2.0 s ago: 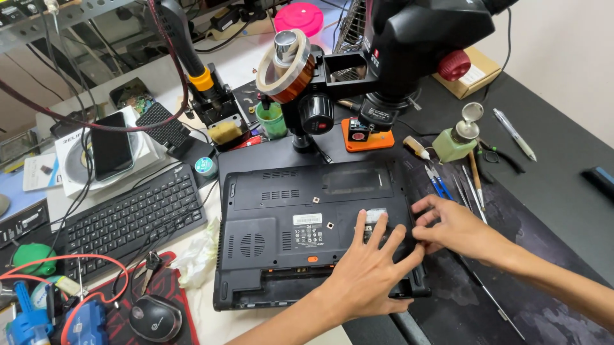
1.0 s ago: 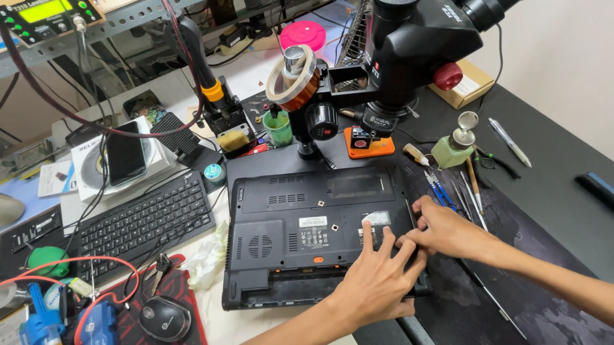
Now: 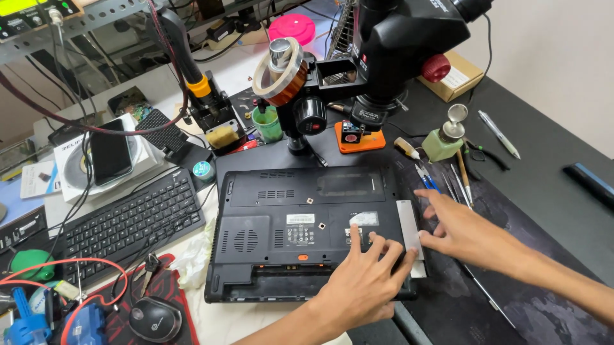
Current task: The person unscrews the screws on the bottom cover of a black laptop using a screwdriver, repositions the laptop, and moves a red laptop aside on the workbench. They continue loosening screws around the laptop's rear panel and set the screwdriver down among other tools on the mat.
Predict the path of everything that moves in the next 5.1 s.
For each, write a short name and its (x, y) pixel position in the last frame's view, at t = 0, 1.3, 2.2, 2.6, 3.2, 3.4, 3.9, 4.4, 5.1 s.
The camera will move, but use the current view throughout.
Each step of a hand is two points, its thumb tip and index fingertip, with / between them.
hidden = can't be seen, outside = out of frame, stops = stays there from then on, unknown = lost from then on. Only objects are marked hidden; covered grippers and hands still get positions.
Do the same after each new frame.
black laptop: (310, 234) (310, 234) (310, 234) (310, 234) (310, 234) (310, 234) (310, 234) (317, 252) (308, 244)
silver optical drive: (410, 237) (418, 241) (464, 248) (496, 293) outside outside outside stops
black screwdriver with blue cap: (474, 278) (474, 278) (474, 278) (474, 278) (474, 278) (474, 278) (474, 278) (483, 284) (506, 197)
left hand: (386, 309)/(411, 248) (383, 317)/(402, 249) (385, 320)/(416, 253) (436, 336)/(454, 251) outside/(520, 302) outside/(520, 304) (465, 343)/(480, 295) (368, 217)/(357, 183) (402, 225)/(366, 175)
right hand: (415, 238)/(419, 193) (423, 297)/(377, 217) (493, 302)/(444, 223) outside/(493, 261) outside outside outside (457, 269)/(461, 238) (496, 202)/(496, 190)

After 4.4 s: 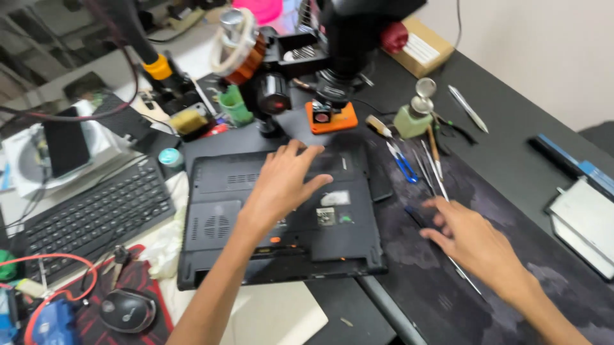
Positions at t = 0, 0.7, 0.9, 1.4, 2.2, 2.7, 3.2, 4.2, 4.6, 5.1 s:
black screwdriver with blue cap: (436, 241) (457, 152) (466, 118) (388, 120) (377, 129) (370, 124) stops
left hand: (332, 181)/(323, 149) (368, 192)/(335, 143) (366, 201)/(340, 146) (352, 201)/(351, 158) (356, 182)/(357, 173) stops
right hand: (418, 231)/(423, 203) (451, 163)/(453, 151) (470, 119)/(469, 104) (391, 132)/(423, 94) (377, 145)/(400, 106) (386, 130)/(392, 111) (387, 134)/(405, 109) (386, 140)/(395, 114) (384, 142)/(394, 112) (381, 140)/(392, 108)

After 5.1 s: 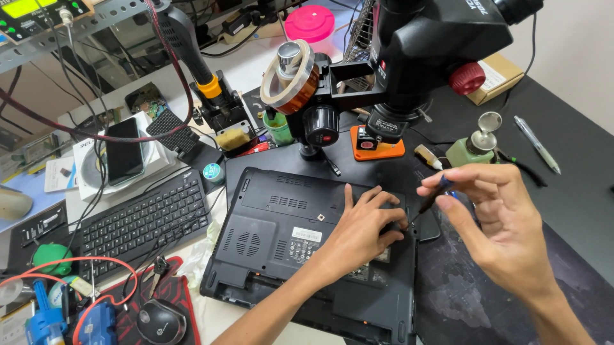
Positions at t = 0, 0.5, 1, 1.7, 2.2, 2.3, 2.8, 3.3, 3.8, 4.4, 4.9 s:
black screwdriver with blue cap: (429, 202) (434, 196) (450, 199) (456, 200) (494, 199) (538, 183) outside outside (493, 203) (387, 194) (269, 178)
left hand: (399, 240)/(401, 229) (399, 241)/(398, 231) (400, 238)/(398, 228) (390, 235)/(403, 228) (411, 246)/(408, 239) (413, 249)/(410, 242) (453, 252)/(455, 249) (452, 260)/(459, 243) (447, 257)/(446, 235) (250, 242)/(257, 231) (236, 227)/(234, 218)
right hand: (439, 208)/(455, 178) (449, 198)/(468, 162) (471, 197)/(501, 162) (470, 200)/(494, 168) (516, 194)/(561, 161) (560, 179)/outside outside outside (523, 193)/(538, 148) (394, 194)/(398, 163) (283, 166)/(291, 143)

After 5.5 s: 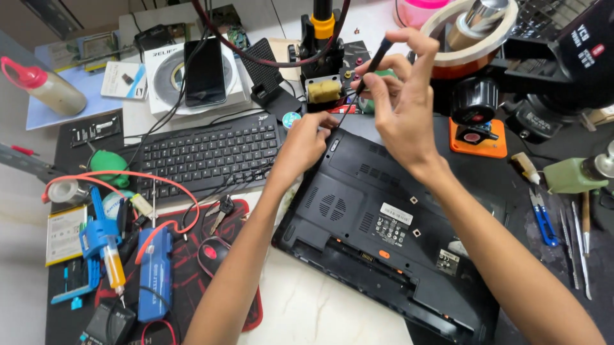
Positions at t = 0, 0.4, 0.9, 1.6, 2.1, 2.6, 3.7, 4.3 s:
black screwdriver with blue cap: (363, 84) (351, 77) (349, 73) (349, 77) (352, 75) (354, 76) (352, 78) (363, 76)
right hand: (370, 73)/(397, 43) (351, 68)/(371, 31) (348, 67)/(368, 20) (344, 53)/(361, 36) (345, 53)/(359, 35) (348, 52)/(367, 36) (348, 66)/(363, 33) (370, 61)/(384, 28)

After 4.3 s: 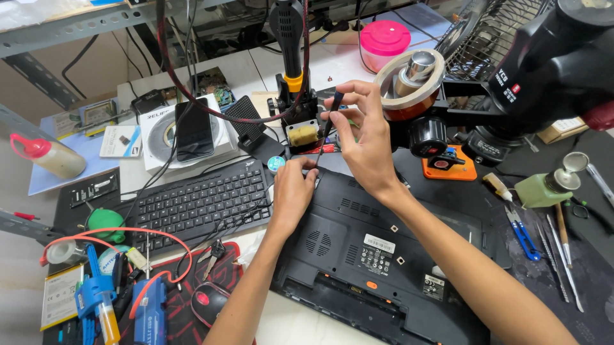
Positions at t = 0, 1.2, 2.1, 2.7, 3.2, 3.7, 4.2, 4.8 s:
black screwdriver with blue cap: (327, 129) outside outside (613, 320) (605, 315) (599, 312) (602, 310) outside
left hand: (316, 169)/(313, 164) (484, 290)/(477, 279) (511, 278)/(521, 270) (491, 266)/(505, 249) (477, 244)/(491, 222) (479, 244)/(489, 224) (474, 278)/(484, 238) (431, 260)/(437, 236)
right hand: (333, 117)/(341, 91) outside outside outside outside (611, 314)/outside outside outside

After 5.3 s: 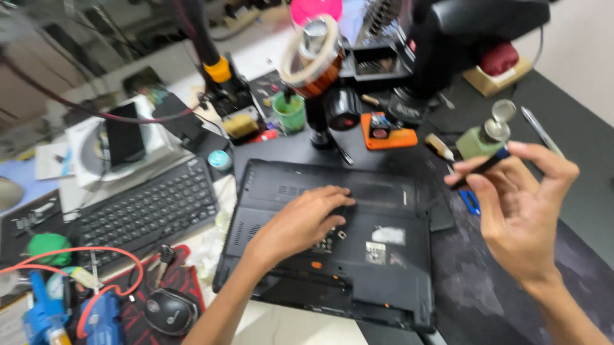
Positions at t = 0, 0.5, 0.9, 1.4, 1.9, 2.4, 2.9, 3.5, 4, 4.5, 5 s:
black screwdriver with blue cap: (468, 176) (412, 164) (367, 161) (357, 167) (359, 164) (337, 172) (320, 176) (319, 173) (318, 173) (322, 169) (326, 172)
left hand: (341, 221)/(349, 198) (324, 225)/(333, 202) (320, 226)/(332, 204) (320, 227)/(332, 207) (313, 219)/(320, 203) (331, 196)/(333, 179) (324, 189)/(335, 172) (330, 185)/(331, 169) (328, 186)/(323, 178) (337, 204)/(318, 180) (326, 213)/(320, 198)
right hand: (471, 178)/(514, 150) (420, 162)/(457, 126) (375, 158)/(401, 121) (364, 164)/(384, 131) (366, 160)/(389, 127) (334, 172)/(357, 138) (319, 172)/(330, 150) (320, 167)/(324, 147) (317, 175)/(324, 151) (325, 169)/(331, 143) (327, 171)/(340, 139)

